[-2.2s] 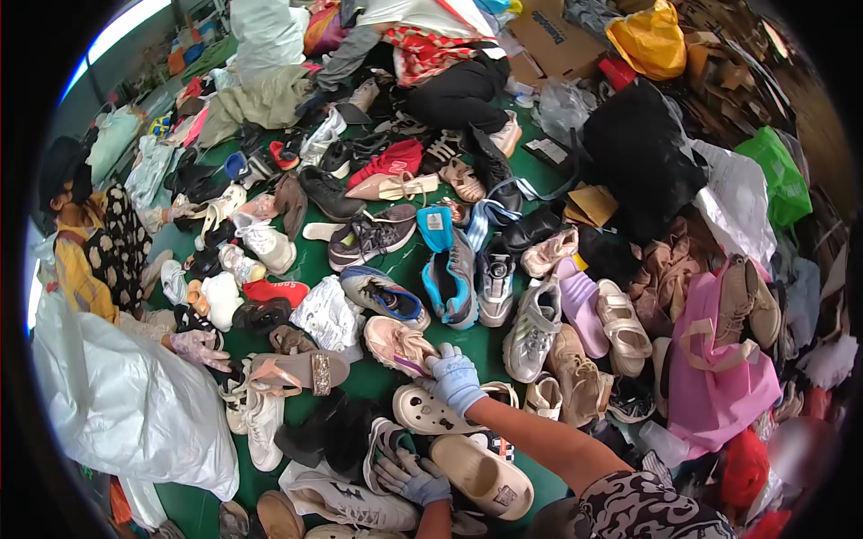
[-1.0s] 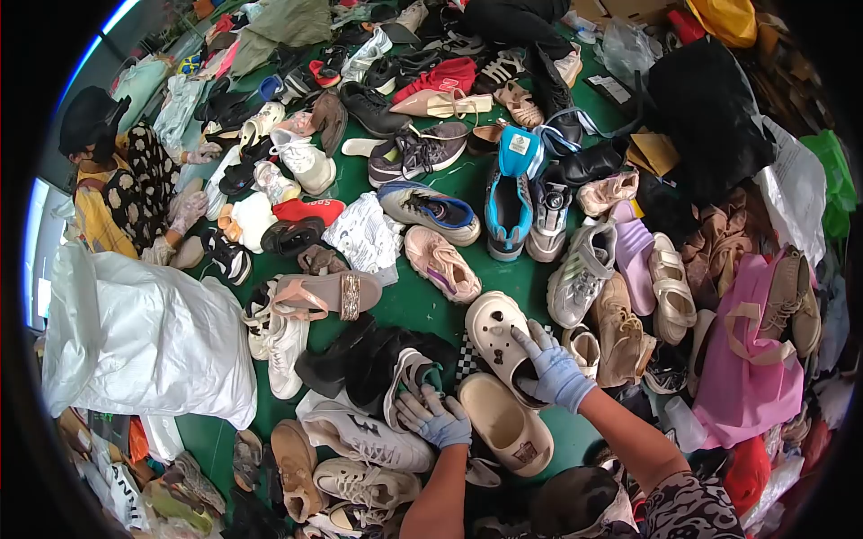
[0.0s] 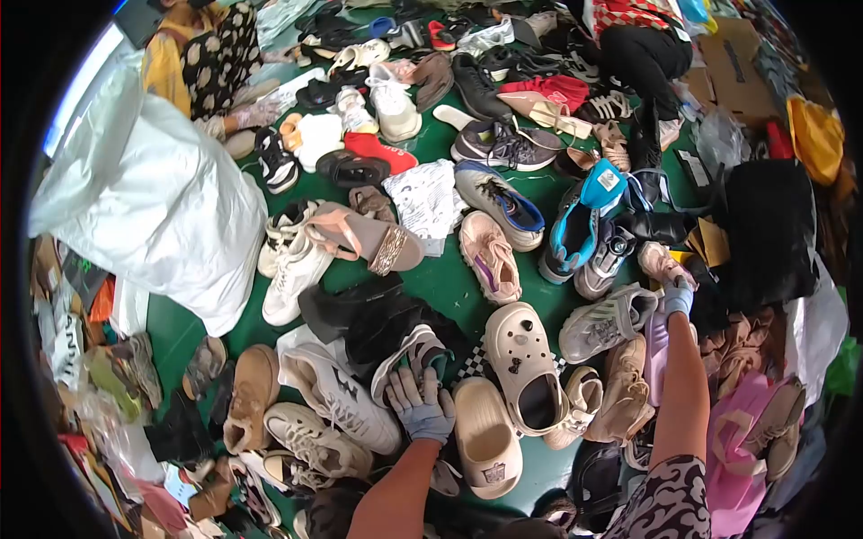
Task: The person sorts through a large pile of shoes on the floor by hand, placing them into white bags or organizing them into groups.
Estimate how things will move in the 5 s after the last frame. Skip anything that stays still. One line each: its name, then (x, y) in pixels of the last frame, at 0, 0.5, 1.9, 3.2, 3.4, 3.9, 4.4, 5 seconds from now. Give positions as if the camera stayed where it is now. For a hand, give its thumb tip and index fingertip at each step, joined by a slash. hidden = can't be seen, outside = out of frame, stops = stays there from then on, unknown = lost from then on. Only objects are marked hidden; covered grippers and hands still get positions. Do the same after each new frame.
pink sneaker with purple stripe: (489, 256) (489, 256) (409, 278) (345, 507) (332, 534) outside (179, 511) hidden
pale pink sneaker: (661, 264) (581, 236) (437, 256) (369, 501) (338, 511) outside (125, 489) hidden
left hand: (442, 393)/(426, 369) (443, 393)/(428, 369) (443, 393)/(434, 370) outside/(333, 514) outside/(327, 526) outside (174, 533)/(164, 509) unknown
right hand: (669, 275)/(674, 273) (608, 246)/(610, 247) (431, 289)/(458, 259) (381, 524)/(390, 517) (363, 533)/(359, 521) outside (340, 459)/(324, 422) (339, 453)/(330, 427)

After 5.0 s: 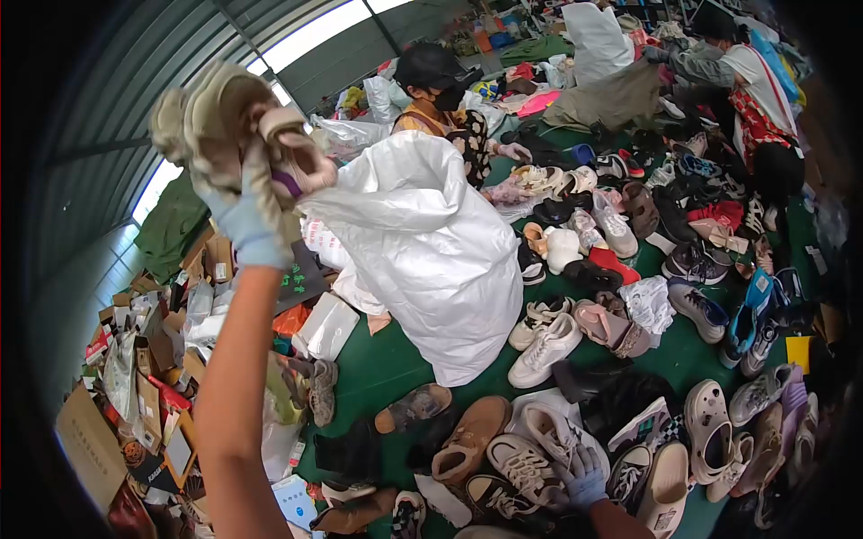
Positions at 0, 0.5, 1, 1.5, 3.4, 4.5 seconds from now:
black loafer with gold buckle: outside outside outside outside (474, 524) (532, 453)
left hand: (264, 151)/(229, 137) (379, 208)/(368, 196) (412, 438)/(409, 424) outside outside (489, 473)/(480, 464)
right hand: (552, 491)/(558, 466) (552, 491)/(557, 465) (551, 489)/(556, 463) (536, 500)/(536, 478) outside/(578, 523) outside/(585, 527)

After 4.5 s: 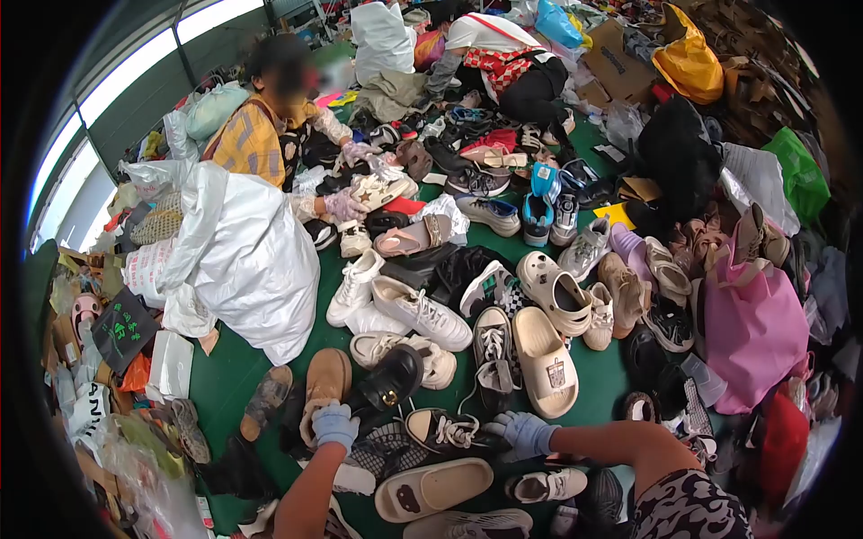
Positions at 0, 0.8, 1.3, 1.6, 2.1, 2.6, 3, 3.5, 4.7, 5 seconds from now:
black sneaker with cream sole: (667, 323) (667, 323) (667, 323) (660, 314) (672, 323) (680, 315) (611, 361) (597, 384) (596, 375) (596, 375)
left hand: (358, 420)/(345, 417) (353, 421)/(353, 408) (358, 438)/(358, 428) (365, 433)/(360, 421) (400, 444)/(371, 424) (401, 433)/(375, 420) stops
right hand: (504, 458)/(485, 426) (524, 466)/(512, 438) (683, 343)/(686, 333) (662, 315)/(671, 296) (652, 323)/(659, 304) (683, 314)/(686, 307) (636, 398)/(633, 389) (611, 421)/(620, 408) (633, 464)/(633, 447) (594, 499)/(585, 488)

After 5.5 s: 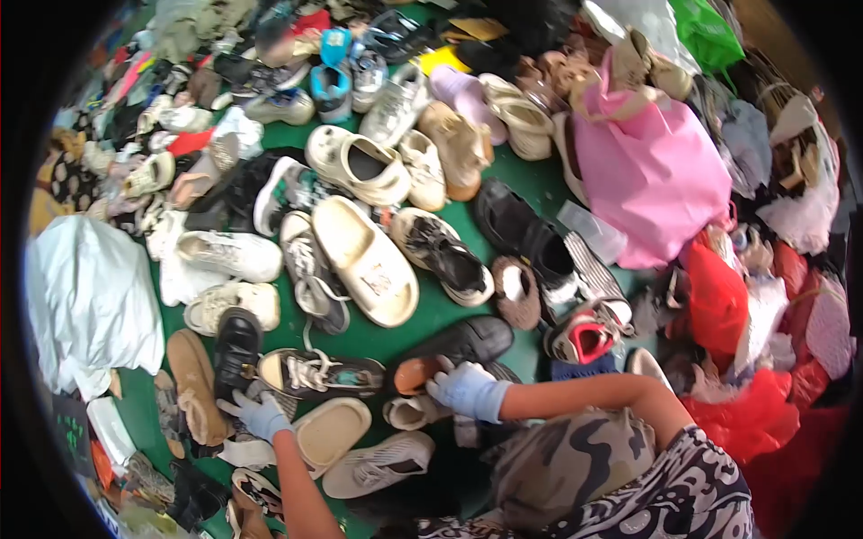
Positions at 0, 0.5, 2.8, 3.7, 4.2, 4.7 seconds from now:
black loafer with brown insole: (452, 352) (448, 356) (324, 210) (322, 209) (270, 134) (264, 115)
left hand: (261, 395)/(233, 390) (259, 391)/(236, 391) (260, 360)/(244, 392) stops
right hand: (449, 396)/(440, 387) (397, 405)/(403, 375) (354, 270)/(361, 241) (356, 262)/(356, 241) (278, 158)/(279, 154) (274, 154)/(277, 132)

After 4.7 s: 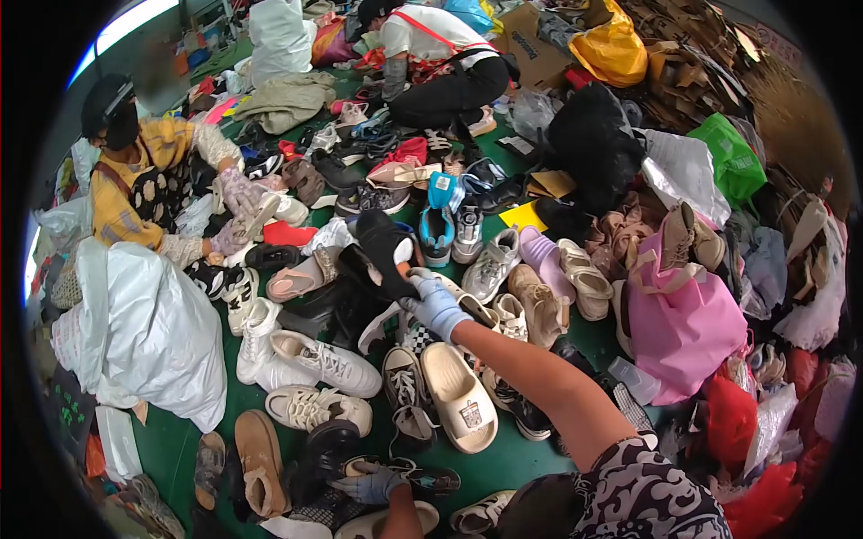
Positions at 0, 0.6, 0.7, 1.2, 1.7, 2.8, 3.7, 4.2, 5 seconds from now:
black loafer with brown insole: (388, 253) (436, 253) (431, 246) (449, 252) (450, 253) (460, 258) stops
black leather slip-on shoe: (502, 197) (502, 197) (502, 197) (502, 197) (502, 197) hidden (503, 197) (496, 223) (470, 311)
left hand: (352, 462)/(328, 480) (352, 463)/(328, 478) (353, 462)/(328, 478) (352, 462)/(327, 479) (353, 460)/(328, 479) (355, 463)/(333, 475) (345, 465)/(326, 479) (366, 457)/(349, 470) (363, 468)/(328, 473)
right hand: (405, 301)/(409, 281) (444, 286)/(449, 271) (448, 284)/(450, 267) (477, 306)/(471, 300) (474, 314)/(470, 302) (530, 232)/(530, 222) (492, 219)/(508, 190) (519, 216)/(519, 214) (497, 307)/(495, 308)

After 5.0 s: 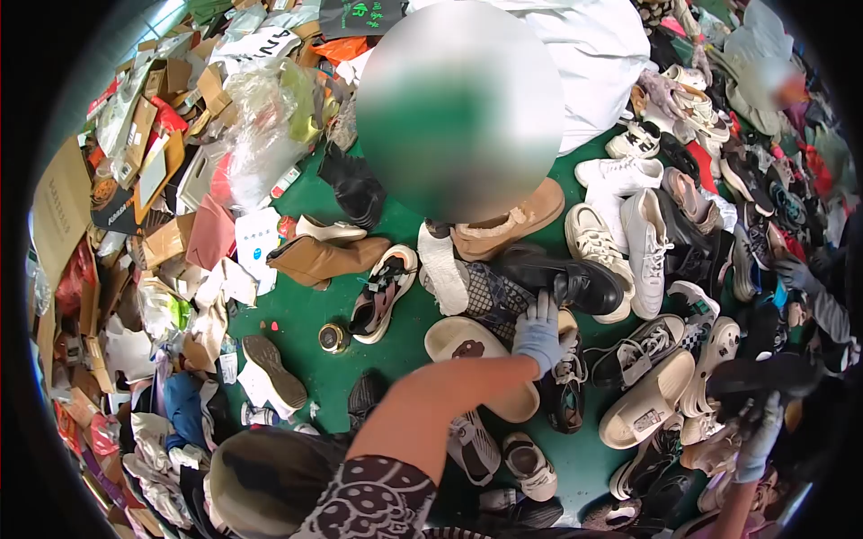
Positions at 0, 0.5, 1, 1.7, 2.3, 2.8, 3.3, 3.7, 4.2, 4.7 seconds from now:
black leather slip-on shoe: (762, 379) (549, 295) (555, 316) (553, 331) (579, 320) (613, 261) (635, 239) (656, 200) outside outside
black leather slip-on shoe: hidden (453, 201) (417, 184) (516, 312) (533, 323) (648, 300) (686, 273) (699, 237) outside (548, 2)
left hand: (567, 331)/(547, 294) (430, 225)/(435, 206) (402, 215)/(398, 207) (503, 386)/(507, 380) (481, 426)/(502, 424) (487, 353)/(498, 347) (428, 221)/(426, 204) (444, 224)/(436, 205) (448, 214)/(441, 196) (452, 207)/(442, 192)
right hand: (769, 400)/(762, 399) (547, 315)/(547, 306) (551, 387)/(566, 363) (523, 385)/(531, 384) (551, 361)/(558, 349) (632, 332)/(632, 307) (648, 291)/(647, 268) (677, 214)/(676, 198) outside (583, 15)/(584, 12)

